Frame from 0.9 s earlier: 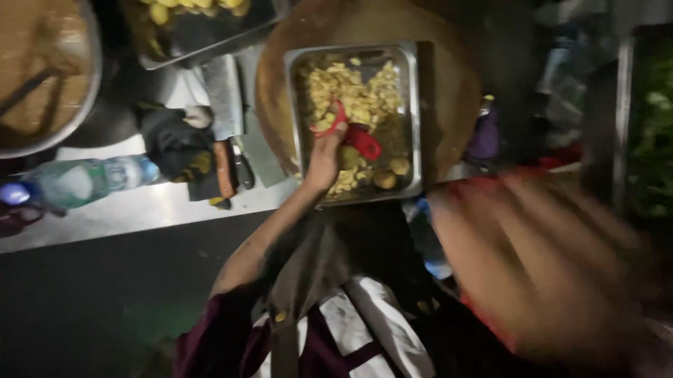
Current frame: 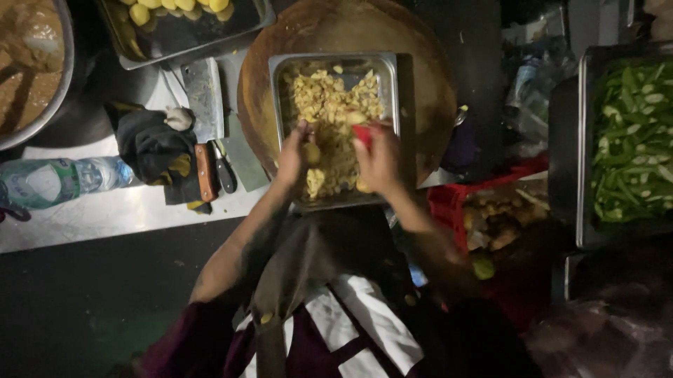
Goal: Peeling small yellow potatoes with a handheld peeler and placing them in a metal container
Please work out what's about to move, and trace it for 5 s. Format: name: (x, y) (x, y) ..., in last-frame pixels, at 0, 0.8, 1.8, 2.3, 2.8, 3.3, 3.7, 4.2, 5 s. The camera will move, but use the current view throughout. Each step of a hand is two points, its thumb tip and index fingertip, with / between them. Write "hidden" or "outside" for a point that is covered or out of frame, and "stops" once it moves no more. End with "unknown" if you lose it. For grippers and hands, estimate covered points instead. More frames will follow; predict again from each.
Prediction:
red handheld peeler: (362, 133) (357, 128) (339, 152) (349, 153) (339, 127) (367, 132) (352, 140) (359, 134) (363, 126)
small yellow potato: (311, 153) (325, 140) (321, 147) (331, 148) (326, 141) (322, 135) (326, 140) (329, 144) (332, 150)
left hand: (309, 124)/(317, 125) (316, 135)/(321, 126) (297, 125)/(320, 138) (321, 141)/(319, 120) (319, 123)/(318, 113) (319, 142)/(319, 123) (323, 145)/(324, 128) (330, 155)/(328, 131) (327, 156)/(328, 127)
right hand: (354, 140)/(358, 124) (344, 144)/(344, 141) (348, 121)/(346, 123) (342, 117)/(348, 108) (322, 144)/(331, 130) (360, 111)/(373, 119) (344, 114)/(356, 110) (345, 112)/(360, 98) (356, 102)/(371, 93)

